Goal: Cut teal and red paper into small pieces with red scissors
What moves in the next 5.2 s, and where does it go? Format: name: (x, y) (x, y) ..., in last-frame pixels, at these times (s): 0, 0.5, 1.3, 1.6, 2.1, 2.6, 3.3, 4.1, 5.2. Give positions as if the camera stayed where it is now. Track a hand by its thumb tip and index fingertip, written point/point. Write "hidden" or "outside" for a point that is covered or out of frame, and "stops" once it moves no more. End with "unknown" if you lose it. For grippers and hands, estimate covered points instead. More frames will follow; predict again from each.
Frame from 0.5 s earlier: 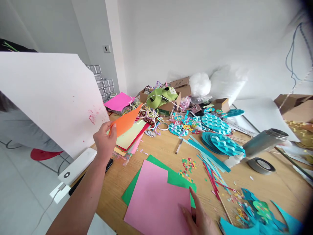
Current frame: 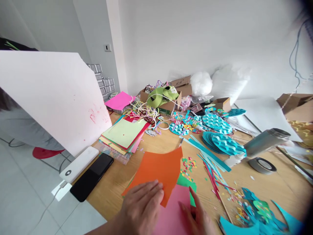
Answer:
orange paper sheet: (156, 171) (155, 189) (155, 192) (155, 191) (155, 191) (155, 192) (156, 183) (158, 173) (156, 173)
light pink paper sheet: (168, 207) (183, 217) (183, 222) (183, 222) (183, 222) (183, 216) (184, 206) (198, 198) (198, 198)
green paper sheet: (182, 183) (191, 190) (192, 197) (192, 197) (192, 197) (191, 192) (191, 184) (192, 177) (192, 177)
left hand: (155, 201)/(167, 194) (158, 213)/(160, 199) (146, 226)/(149, 196) (144, 222)/(149, 197) (143, 214)/(149, 197) (143, 214)/(149, 197) (146, 204)/(150, 190) (152, 191)/(154, 178) (172, 191)/(176, 179)

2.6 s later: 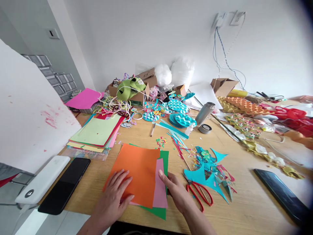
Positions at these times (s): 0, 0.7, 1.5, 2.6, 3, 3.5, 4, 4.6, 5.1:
orange paper sheet: (136, 173) (136, 165) (136, 157) stops
light pink paper sheet: (160, 180) (158, 171) (172, 158) stops
green paper sheet: (164, 162) (163, 155) (171, 146) stops
teal paper corner scrap: (196, 176) (196, 176) (196, 176) (196, 176) (196, 176) (200, 169) (193, 163) (194, 161) (194, 160)
pointed teal paper scrap: (214, 183) (214, 183) (214, 183) (214, 183) (217, 189) (222, 178) (227, 176) (224, 185) (224, 185)
left hand: (129, 195)/(132, 179) (130, 186)/(132, 173) (134, 174)/(134, 163) (150, 166)/(152, 156) (151, 168)/(154, 160) (151, 168)/(154, 161) (164, 169)/(168, 164) (192, 173)/(188, 170) (190, 170)/(188, 172)

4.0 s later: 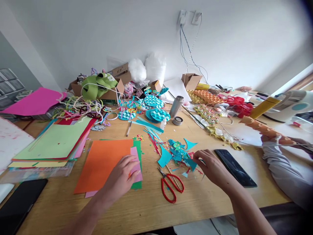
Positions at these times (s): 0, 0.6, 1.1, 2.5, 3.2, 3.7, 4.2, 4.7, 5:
teal paper corner scrap: (164, 157) (167, 154) (167, 153) (167, 152) (165, 150) (164, 147) (163, 149) (159, 154) (149, 156)
pointed teal paper scrap: (191, 164) (188, 174) stops
jagged teal paper scrap: hidden (181, 157) (181, 155) (187, 157) (191, 159) (191, 162) stops
left hand: (137, 169)/(141, 163) (166, 165)/(163, 164) (164, 164)/(163, 165) (161, 157)/(163, 159) (159, 153)/(161, 155) (158, 150)/(159, 150) (159, 151)/(159, 152) (154, 155)/(154, 156) (133, 145)/(142, 144)
right hand: (194, 158)/(195, 162) (186, 159)/(186, 163) (182, 156)/(184, 160) (188, 148)/(190, 149) (191, 146)/(189, 148) (189, 149)/(189, 151) (182, 145)/(181, 144) (162, 155)/(161, 156) (159, 155)/(152, 156)

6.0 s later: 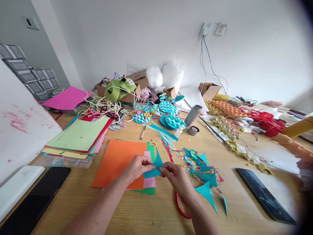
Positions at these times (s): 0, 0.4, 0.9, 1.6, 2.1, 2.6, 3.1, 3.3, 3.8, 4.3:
teal paper corner scrap: (156, 168) (146, 152) (140, 150) (133, 154) (136, 153) (141, 158) (130, 156) (130, 156) (133, 157) (128, 157)
red scissors: (180, 205) (181, 195) (182, 193) (183, 194) (179, 199) (174, 193) stops
pen: (143, 132) (143, 132) (143, 132) (143, 132) (143, 132) (143, 132) (143, 132) (143, 132) (140, 131) (133, 148)
left hand: (157, 167)/(155, 169) (145, 152)/(144, 151) (140, 148)/(140, 147) (134, 151)/(132, 153) (134, 150)/(131, 155) (138, 159)/(136, 164) (111, 166)/(110, 176) (123, 166)/(123, 170) (129, 167)/(132, 161) (123, 165)/(122, 153)
right hand: (161, 166)/(161, 173) (187, 200)/(186, 197) (193, 197)/(187, 196) (184, 196)/(183, 194) (184, 201)/(181, 200) (152, 168)/(152, 162) (140, 156)/(136, 156) (142, 139)/(140, 139) (141, 134)/(140, 130) (135, 161)/(133, 160)

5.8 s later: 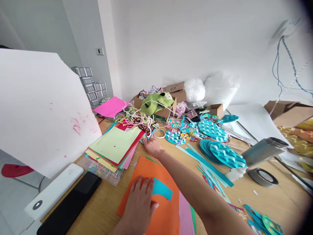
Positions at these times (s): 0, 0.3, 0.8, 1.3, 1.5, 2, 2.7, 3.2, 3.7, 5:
pen: (147, 136) (147, 134) (151, 144) (170, 145) (170, 146) (180, 152) (185, 172) (174, 178) (175, 177) (171, 175)
white paper fish cutout: (143, 140) (143, 141) (148, 154) (163, 157) stops
small gray fish template: hidden hidden hidden hidden hidden (172, 154) (167, 186) (167, 194) (168, 188) (159, 188)
left hand: (154, 202)/(153, 180) (156, 202)/(154, 181) (156, 202)/(154, 181) (157, 202)/(156, 182) (157, 202)/(156, 182) (156, 202)/(156, 182) (148, 190)/(156, 192) (150, 194)/(159, 198) stops
right hand: (147, 144)/(146, 144) (145, 146)/(145, 141) (155, 157)/(151, 154) (170, 161)/(165, 154) (170, 161)/(165, 154) (173, 159)/(169, 154) (177, 185)/(173, 177) (175, 198)/(165, 185) (177, 192)/(168, 187) (172, 196)/(162, 184)

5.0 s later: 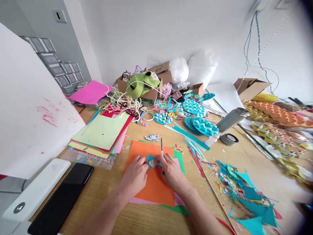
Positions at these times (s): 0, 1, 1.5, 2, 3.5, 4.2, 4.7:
pen: (162, 150) (168, 151) (166, 150) (164, 150) (163, 155) (171, 150) (167, 151)
right hand: (164, 167)/(155, 159) (160, 161)/(159, 156) (160, 161)/(157, 158) (160, 162)/(155, 159) (162, 167)/(156, 164) (165, 162)/(163, 156) (164, 166)/(160, 158)

